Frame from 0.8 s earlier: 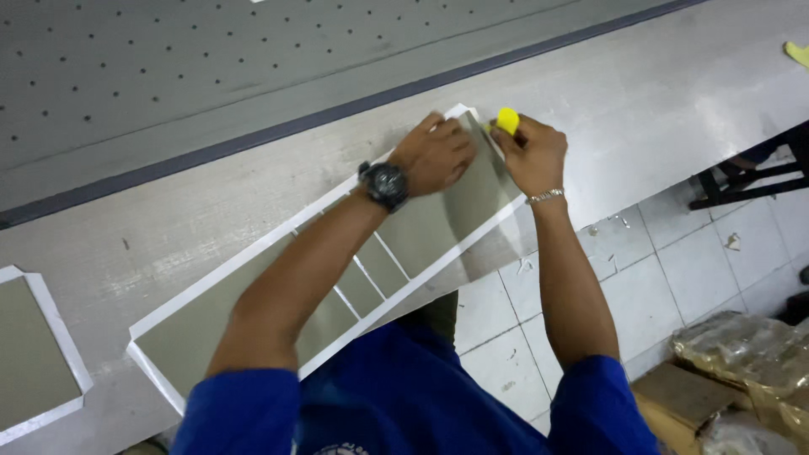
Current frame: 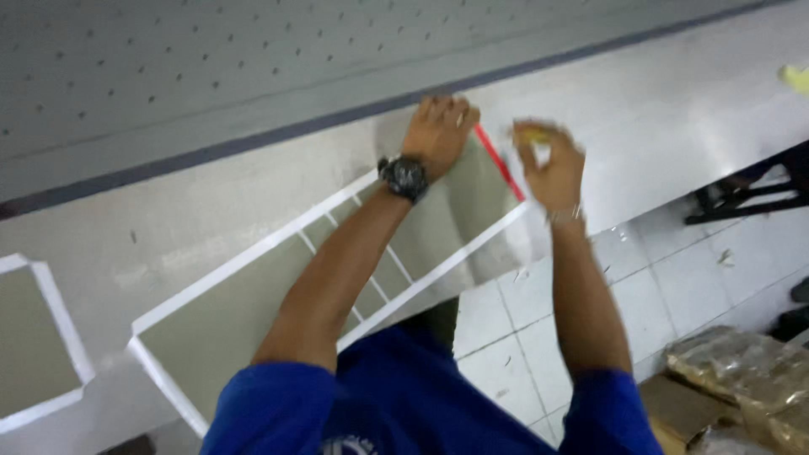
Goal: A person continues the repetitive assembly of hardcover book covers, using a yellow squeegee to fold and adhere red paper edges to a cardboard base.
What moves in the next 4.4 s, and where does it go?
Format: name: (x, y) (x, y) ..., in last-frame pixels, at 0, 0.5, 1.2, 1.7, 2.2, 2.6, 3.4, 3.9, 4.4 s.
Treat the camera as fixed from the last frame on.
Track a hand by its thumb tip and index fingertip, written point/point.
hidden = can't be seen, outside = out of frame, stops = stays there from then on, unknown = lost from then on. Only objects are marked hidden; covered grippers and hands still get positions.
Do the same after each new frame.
yellow plastic squeegee: (532, 134) (540, 232) (510, 162) (556, 152) (512, 159) (435, 179) (405, 154) (377, 203) (305, 196)
cardboard book cover with red edges: (341, 268) (335, 267) (353, 242) (349, 247) (346, 257) (377, 232) (374, 227) (368, 229) (365, 235)
left hand: (462, 132)/(470, 127) (437, 147)/(428, 108) (476, 215)/(448, 181) (447, 244)/(441, 191) (382, 240)/(352, 186) (413, 215)/(382, 177) (338, 230)/(302, 173) (310, 245)/(291, 204) (239, 241)/(230, 207)
right hand: (511, 151)/(509, 144) (536, 226)/(530, 220) (504, 168)/(499, 162) (546, 152)/(551, 151) (502, 161)/(498, 150) (440, 180)/(425, 180) (397, 166)/(394, 165) (381, 201)/(368, 198) (301, 200)/(298, 194)

